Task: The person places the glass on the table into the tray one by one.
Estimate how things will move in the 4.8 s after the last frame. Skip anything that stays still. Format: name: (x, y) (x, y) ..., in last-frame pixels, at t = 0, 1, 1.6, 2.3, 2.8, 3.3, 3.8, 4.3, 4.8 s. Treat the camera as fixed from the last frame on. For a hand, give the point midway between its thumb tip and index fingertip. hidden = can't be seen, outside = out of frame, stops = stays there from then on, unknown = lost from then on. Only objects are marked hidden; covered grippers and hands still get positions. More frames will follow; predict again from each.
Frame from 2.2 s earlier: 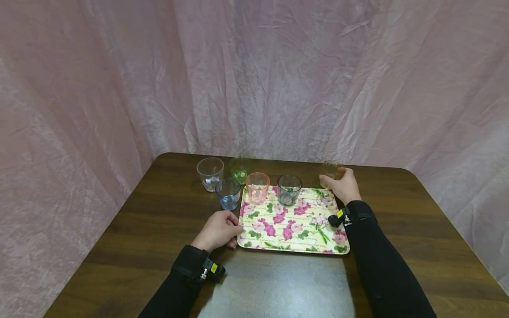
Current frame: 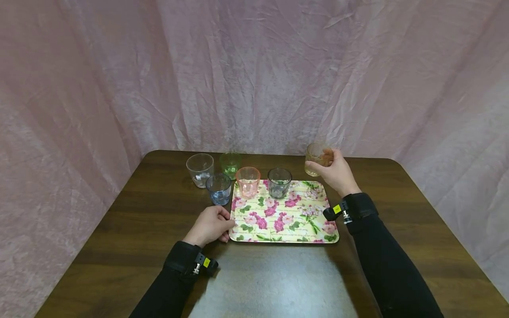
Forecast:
yellow glass: (317, 160) (313, 175) (310, 182) stops
right hand: (313, 156) (310, 173) (307, 180) (306, 182) (308, 179) (320, 176) (326, 187) (329, 205) (331, 223)

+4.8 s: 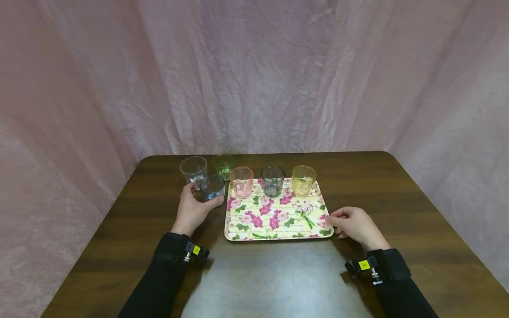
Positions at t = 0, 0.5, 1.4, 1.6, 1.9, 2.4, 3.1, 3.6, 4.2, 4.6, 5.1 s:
blue glass: (213, 189) (214, 189) (210, 188) (210, 187) (215, 183) (224, 181) (248, 181) (268, 186) (284, 193) (296, 200) (305, 205)
left hand: (206, 189) (212, 188) (210, 185) (209, 183) (212, 180) (222, 179) (245, 179) (265, 184) (281, 193) (293, 199) (302, 204)

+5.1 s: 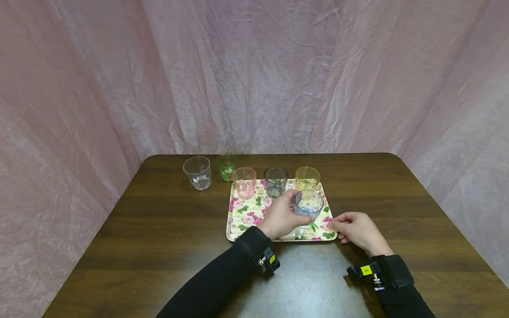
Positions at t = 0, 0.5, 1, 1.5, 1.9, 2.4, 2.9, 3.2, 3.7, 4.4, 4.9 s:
left hand: (305, 206) (311, 208) (312, 208) (310, 205) (306, 200) (297, 190) (279, 179) (266, 171) (245, 158) (218, 146) (201, 142)

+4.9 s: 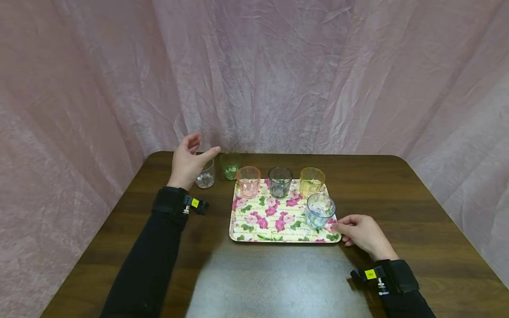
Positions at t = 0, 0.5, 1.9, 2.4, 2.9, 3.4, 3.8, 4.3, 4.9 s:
clear colorless glass: (204, 173) (204, 173) (202, 171) (201, 170) (198, 161) (204, 156) (214, 152) (228, 152) (246, 160)
left hand: (206, 140) (195, 146) (200, 167) (200, 167) (196, 157) (203, 149) (213, 146) (228, 147) (245, 157)

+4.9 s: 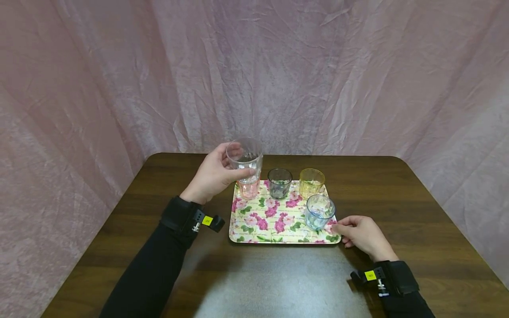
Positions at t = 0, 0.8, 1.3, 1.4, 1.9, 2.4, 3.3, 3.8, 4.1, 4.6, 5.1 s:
clear colorless glass: (245, 161) (268, 177) (276, 190) (278, 193) (280, 202) (281, 208) stops
left hand: (245, 158) (267, 177) (275, 191) (276, 193) (279, 202) (280, 207) (281, 207) (278, 203) (273, 201) (266, 194) (253, 183)

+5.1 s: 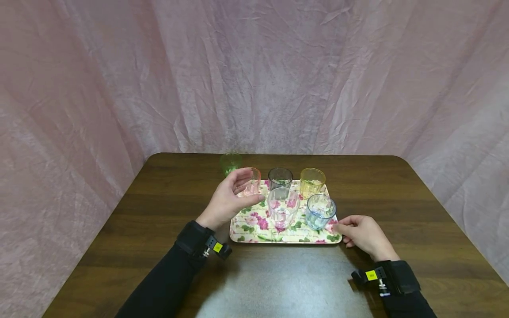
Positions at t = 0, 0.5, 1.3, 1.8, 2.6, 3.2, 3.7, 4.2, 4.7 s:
left hand: (253, 183) (240, 169) (228, 162) (220, 158) (221, 158) (225, 160) stops

